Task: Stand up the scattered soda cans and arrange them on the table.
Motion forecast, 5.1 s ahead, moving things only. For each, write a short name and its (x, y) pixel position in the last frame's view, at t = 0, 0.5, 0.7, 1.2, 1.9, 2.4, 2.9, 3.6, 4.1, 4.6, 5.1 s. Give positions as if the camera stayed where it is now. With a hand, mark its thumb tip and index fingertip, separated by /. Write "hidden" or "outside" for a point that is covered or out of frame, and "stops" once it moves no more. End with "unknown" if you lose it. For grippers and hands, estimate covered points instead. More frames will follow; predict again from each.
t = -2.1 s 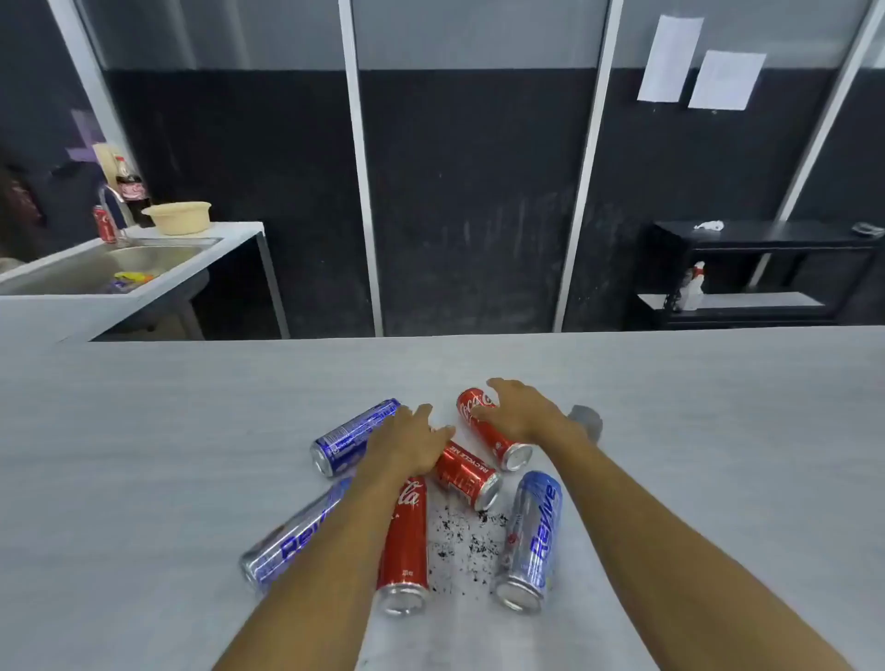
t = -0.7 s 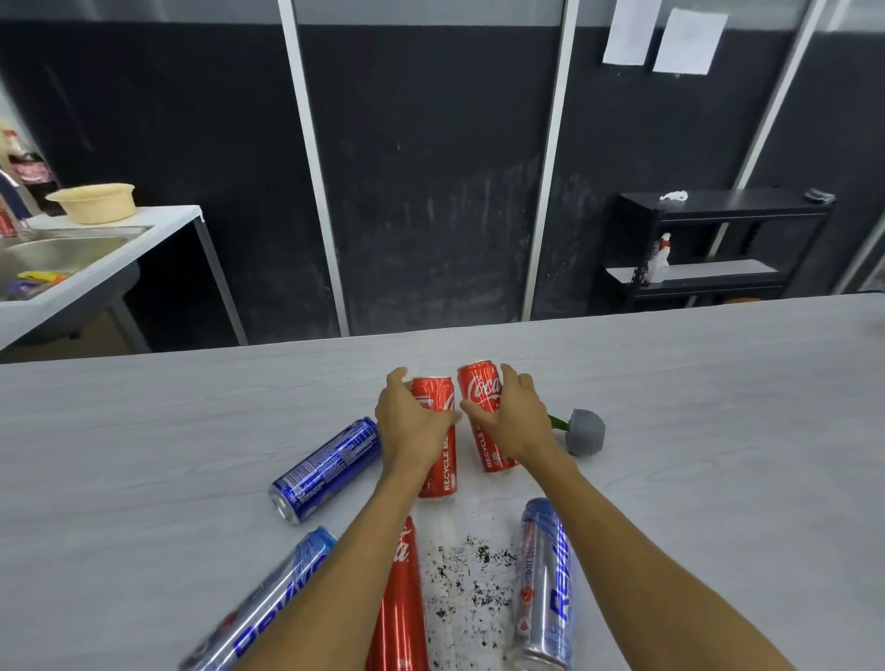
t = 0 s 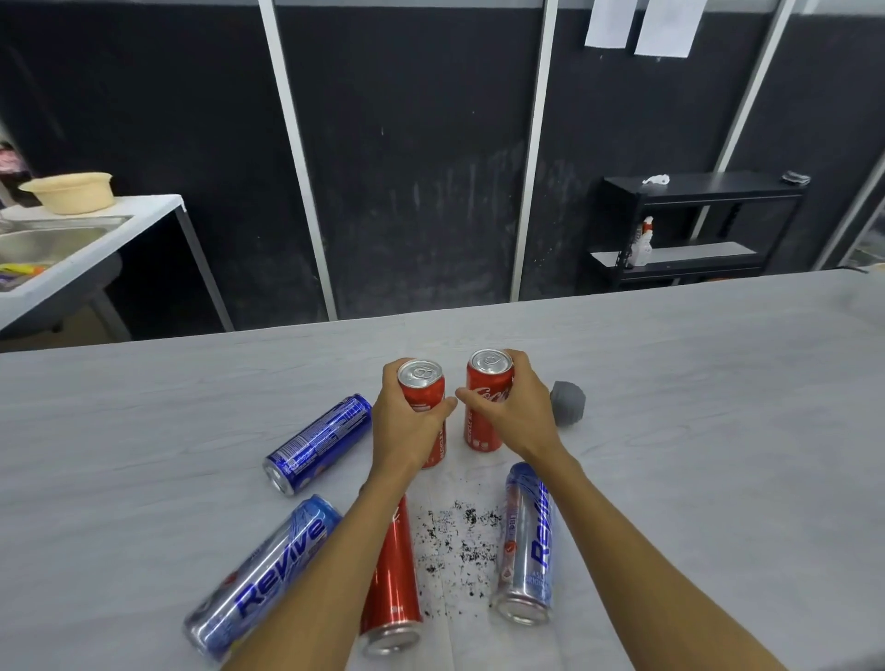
red Coca-Cola can: (425, 412) (454, 380) (504, 351) (636, 342) (644, 348) (641, 345) (639, 344) stops
red Coca-Cola can: (485, 400) (517, 372) (573, 337) (681, 340) (685, 345) (679, 342) stops
dark blue Pepsi can: (319, 444) (319, 444) (319, 444) (319, 444) (319, 444) (319, 444) (319, 444) (319, 444) (319, 444) (319, 444) (352, 428)
blue and silver Revive can: (526, 542) (526, 542) (526, 542) (526, 542) (526, 542) (526, 542) (526, 542) (526, 542) (526, 542) (526, 542) (509, 531)
left hand: (458, 399)/(418, 362) (486, 364)/(443, 327) (536, 332)/(491, 295) (676, 320)/(633, 288) (679, 332)/(642, 302) (675, 329)/(636, 299) (676, 330)/(630, 296) (615, 380)/(584, 333) (471, 432)/(453, 378) (363, 456)/(341, 403) (374, 439)/(349, 400)
right hand: (457, 390)/(493, 355) (493, 354)/(530, 321) (551, 317)/(589, 285) (663, 319)/(698, 293) (672, 328)/(700, 302) (670, 328)/(694, 300) (672, 327)/(703, 296) (621, 380)/(644, 345) (498, 452)/(517, 411) (464, 505)/(491, 441) (477, 489)/(532, 457)

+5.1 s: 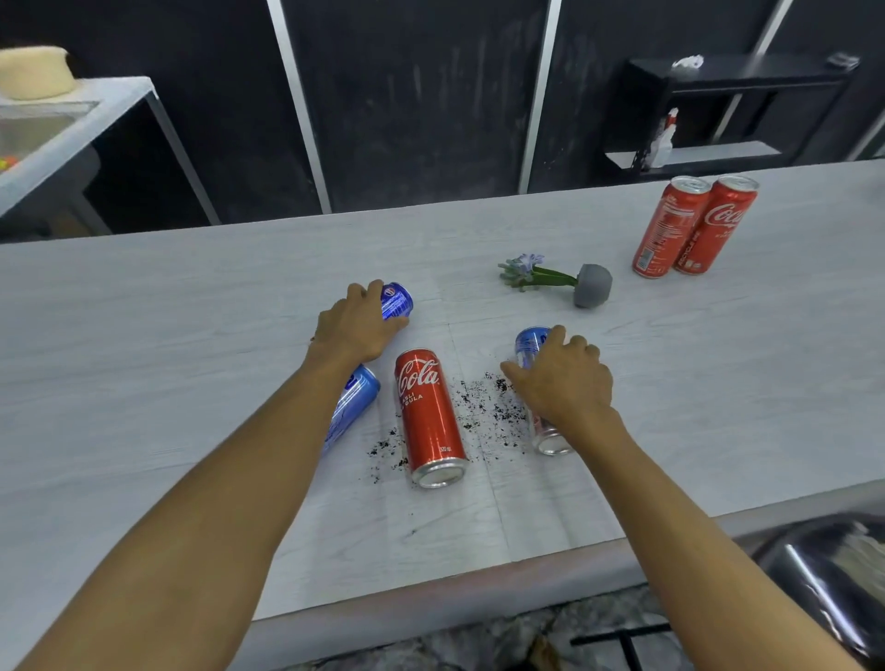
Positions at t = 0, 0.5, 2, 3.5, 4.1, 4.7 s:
dark blue Pepsi can: (379, 311) (378, 298) (689, 278) (690, 246) stops
blue and silver Revive can: (542, 392) (534, 371) (751, 285) (733, 249) (739, 243) (739, 243)
left hand: (405, 317)/(377, 282) (407, 303)/(376, 267) (742, 261)/(695, 218) (732, 239)/(684, 205) (709, 257)/(672, 224) (588, 326)/(557, 283)
right hand: (509, 358)/(561, 331) (503, 339)/(543, 322) (740, 264)/(787, 231) (732, 238)/(768, 205) (737, 274)/(765, 247) (613, 345)/(631, 308)

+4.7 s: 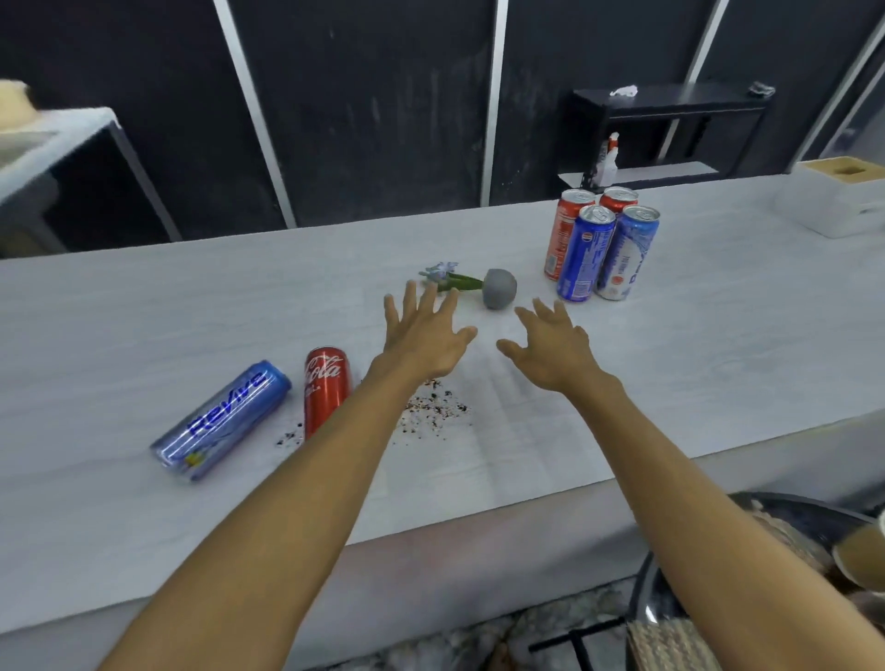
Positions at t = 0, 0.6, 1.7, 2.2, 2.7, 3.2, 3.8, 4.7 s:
red Coca-Cola can: (326, 394) (326, 394) (329, 391) (432, 302) (595, 285) (649, 280) (649, 274) (650, 270)
blue and silver Revive can: (221, 419) (221, 419) (245, 374) (363, 319) (546, 292) (596, 282) (602, 274) (605, 271)
left hand: (473, 320)/(451, 283) (274, 381)/(238, 340) (265, 373)/(227, 346) (385, 286)/(343, 252) (574, 279)/(534, 239) (627, 276)/(581, 237) (632, 270)/(588, 233) (630, 274)/(590, 233)
right hand: (499, 337)/(521, 304) (298, 381)/(344, 346) (289, 381)/(343, 338) (400, 288)/(446, 247) (570, 274)/(616, 236) (625, 277)/(669, 239) (631, 272)/(671, 235) (634, 275)/(682, 234)

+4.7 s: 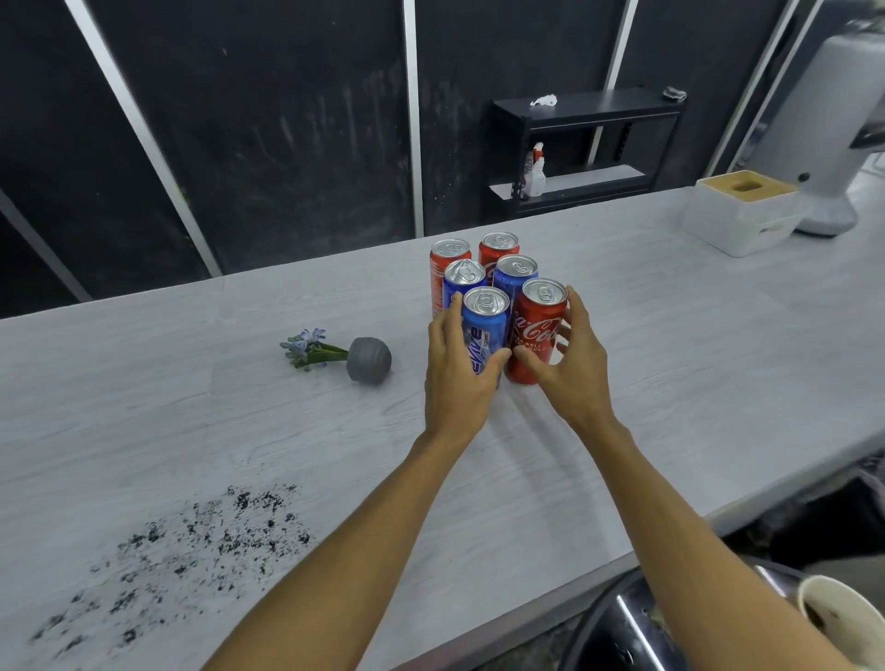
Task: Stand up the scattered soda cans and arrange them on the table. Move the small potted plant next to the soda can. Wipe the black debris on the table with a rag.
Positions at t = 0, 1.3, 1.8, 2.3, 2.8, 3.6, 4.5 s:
small flower in gray pot: (351, 357) (349, 358) (355, 351) (383, 325) (398, 317) stops
left hand: (505, 345)/(456, 298) (337, 406)/(322, 369) (337, 399)/(321, 364) (357, 380)/(344, 347) (358, 380)/(345, 349) (362, 400)/(353, 364) (577, 656)/(603, 592)
right hand: (513, 343)/(563, 291) (350, 383)/(368, 328) (349, 374)/(363, 328) (369, 351)/(394, 314) (374, 347)/(412, 317) (381, 390)/(411, 349) outside/(624, 624)

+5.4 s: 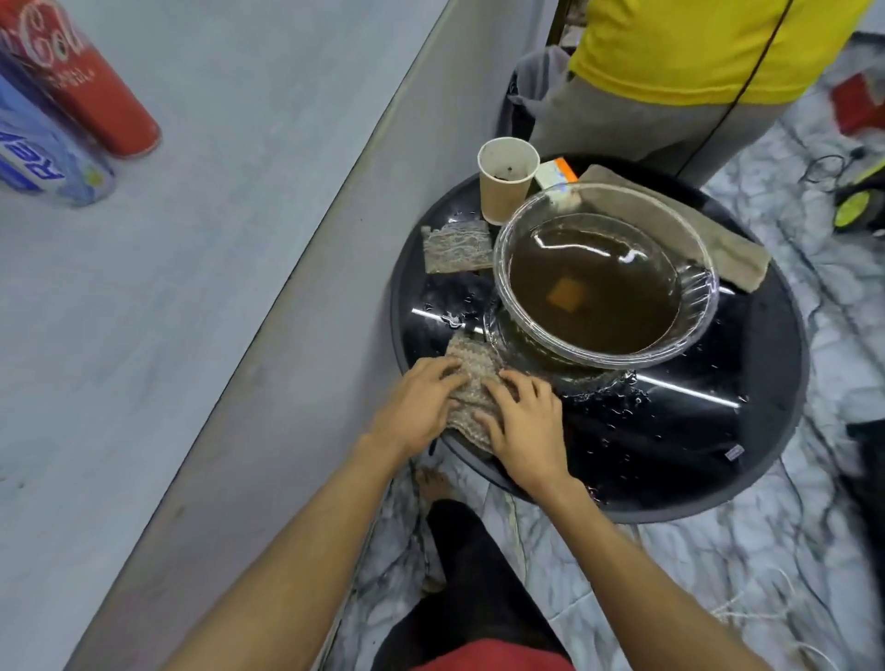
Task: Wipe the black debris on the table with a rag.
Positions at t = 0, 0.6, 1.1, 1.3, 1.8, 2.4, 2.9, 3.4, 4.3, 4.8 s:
brown woven rag: (473, 390) (424, 340) (25, 323) (8, 353) outside outside outside outside outside outside
left hand: (457, 396)/(467, 367) (402, 340)/(415, 315) (29, 328)/(59, 278) outside/(29, 315) outside outside outside stops
right hand: (479, 412)/(489, 382) (442, 362)/(442, 339) (135, 326)/(120, 288) (79, 346)/(72, 314) outside outside outside outside outside outside

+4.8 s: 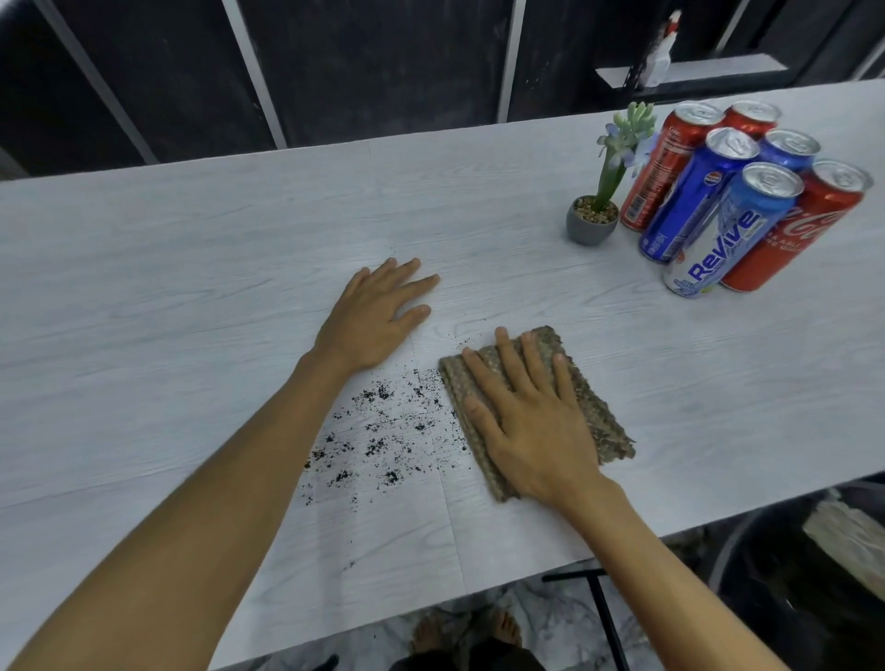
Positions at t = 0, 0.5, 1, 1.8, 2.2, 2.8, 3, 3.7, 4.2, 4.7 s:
brown woven rag: (535, 411) (563, 399) (555, 350) (547, 352) (559, 375) (587, 472) (564, 481) (550, 470) (510, 455) (528, 472)
left hand: (425, 304)/(434, 273) (424, 305)/(435, 274) (426, 302)/(435, 272) (422, 302)/(434, 272) (423, 302)/(435, 272) (377, 320)/(387, 291) (373, 327)/(386, 298) stops
right hand: (471, 396)/(472, 344) (502, 385)/(502, 333) (511, 317)/(504, 289) (492, 336)/(486, 294) (503, 355)/(496, 312) (536, 438)/(510, 394) (501, 464)/(494, 406) (483, 458)/(485, 397) (446, 438)/(437, 388) (461, 462)/(455, 405)

